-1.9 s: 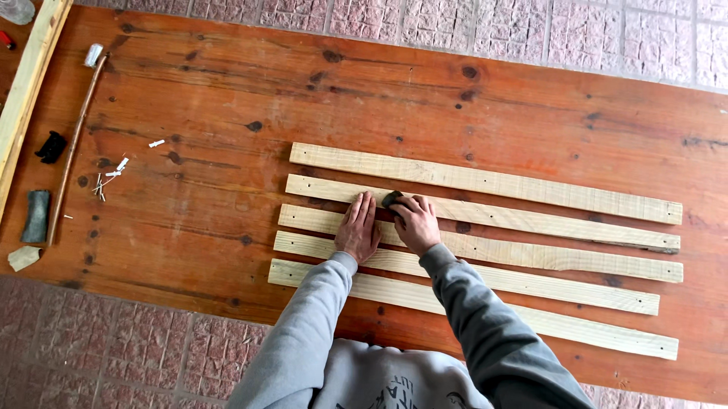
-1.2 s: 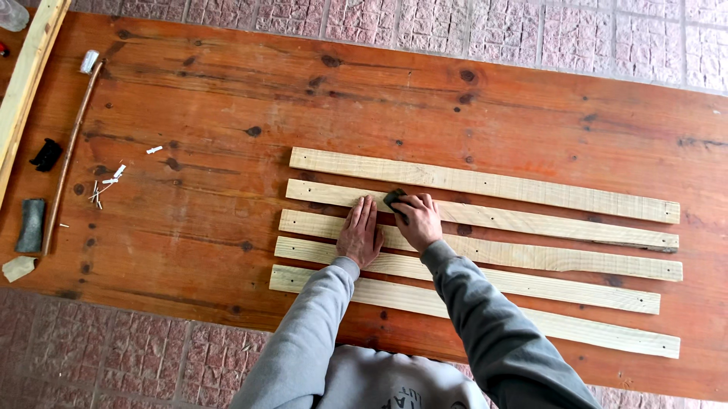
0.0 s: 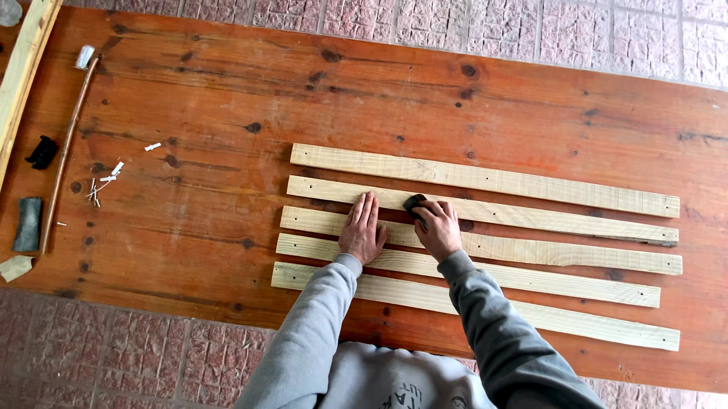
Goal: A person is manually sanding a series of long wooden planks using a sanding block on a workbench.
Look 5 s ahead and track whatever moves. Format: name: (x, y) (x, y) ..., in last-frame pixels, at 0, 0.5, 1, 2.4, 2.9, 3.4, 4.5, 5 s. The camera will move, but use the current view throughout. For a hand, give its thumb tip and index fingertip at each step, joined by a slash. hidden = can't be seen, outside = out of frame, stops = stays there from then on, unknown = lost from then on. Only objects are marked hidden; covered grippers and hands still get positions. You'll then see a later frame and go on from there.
dark sanding block: (415, 204) (402, 197) (410, 199) (410, 199) (410, 215) (452, 227) (452, 207) (461, 204)
left hand: (384, 229)/(377, 199) (385, 228)/(377, 198) (384, 230)/(377, 199) (383, 231)/(378, 200) (383, 229)/(379, 199) (384, 228)/(385, 203) (426, 228)/(423, 204) (425, 230)/(425, 204)
right hand: (418, 223)/(413, 211) (405, 214)/(400, 201) (412, 214)/(408, 202) (410, 214)/(406, 204) (410, 232)/(406, 218) (449, 245)/(449, 232) (454, 223)/(449, 212) (465, 220)/(460, 209)

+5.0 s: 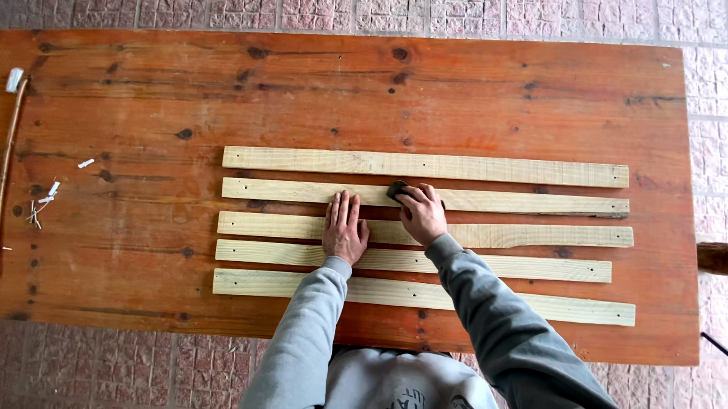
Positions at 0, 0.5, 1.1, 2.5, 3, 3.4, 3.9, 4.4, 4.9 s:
dark sanding block: (398, 191) (397, 192) (382, 201) (378, 201) (396, 201) (389, 196) (381, 197) stops
right hand: (403, 207)/(397, 196) (403, 205)/(395, 196) (389, 216)/(381, 208) (386, 217)/(376, 208) (403, 218)/(397, 205) (395, 212)/(388, 201) (388, 214)/(381, 203) stops

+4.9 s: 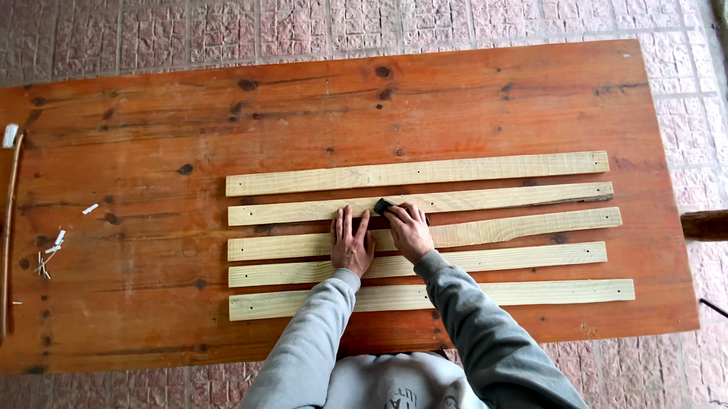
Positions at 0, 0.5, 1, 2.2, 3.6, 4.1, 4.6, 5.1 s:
dark sanding block: (383, 207) (421, 205) (444, 197) (412, 212) (422, 202) (452, 197) (455, 200) (437, 202)
left hand: (368, 232)/(369, 210) (368, 231)/(365, 209) (402, 230)/(393, 207) (406, 229)/(397, 205) stops
right hand: (391, 222)/(384, 214) (427, 225)/(421, 211) (451, 214)/(444, 202) (423, 223)/(413, 216) (433, 219)/(421, 209) (462, 217)/(451, 205) (466, 221)/(455, 208) (449, 224)/(438, 211)

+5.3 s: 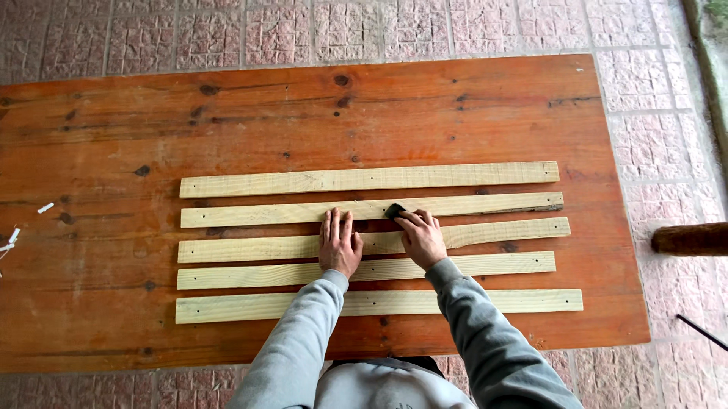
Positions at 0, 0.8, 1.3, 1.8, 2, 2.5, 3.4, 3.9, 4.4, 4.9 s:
dark sanding block: (395, 211) (419, 214) (436, 206) (439, 207) (431, 202) (425, 207) (423, 203) (430, 205) (427, 210) (435, 204)
left hand: (356, 234)/(351, 212) (356, 234)/(350, 211) (406, 235)/(397, 211) (411, 233)/(399, 207) (411, 233)/(400, 207) (412, 232)/(401, 206) (413, 234)/(401, 207) stops
right hand: (405, 234)/(395, 220) (426, 238)/(419, 217) (443, 227)/(435, 211) (449, 230)/(439, 217) (440, 222)/(430, 211) (438, 227)/(427, 216) (435, 223)/(424, 212) (442, 225)/(432, 213) (440, 229)/(430, 220) (441, 222)/(435, 213)

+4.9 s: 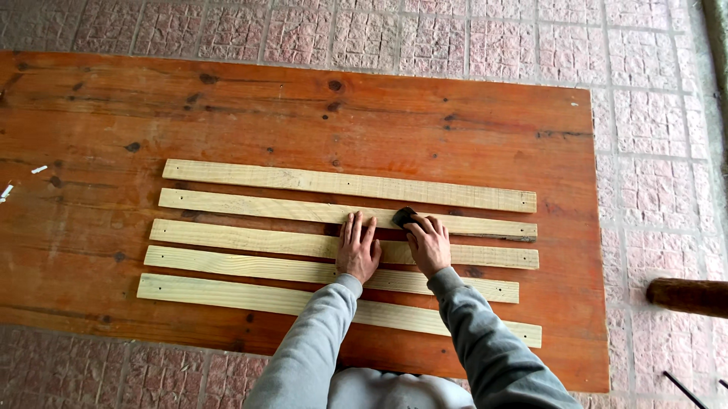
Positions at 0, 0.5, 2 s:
dark sanding block: (405, 217) (420, 216) (432, 225)
left hand: (377, 241)/(375, 217) (377, 240)/(376, 217) (394, 243)/(386, 219)
right hand: (409, 236)/(405, 226) (421, 234)/(419, 222) (436, 247)/(431, 233)

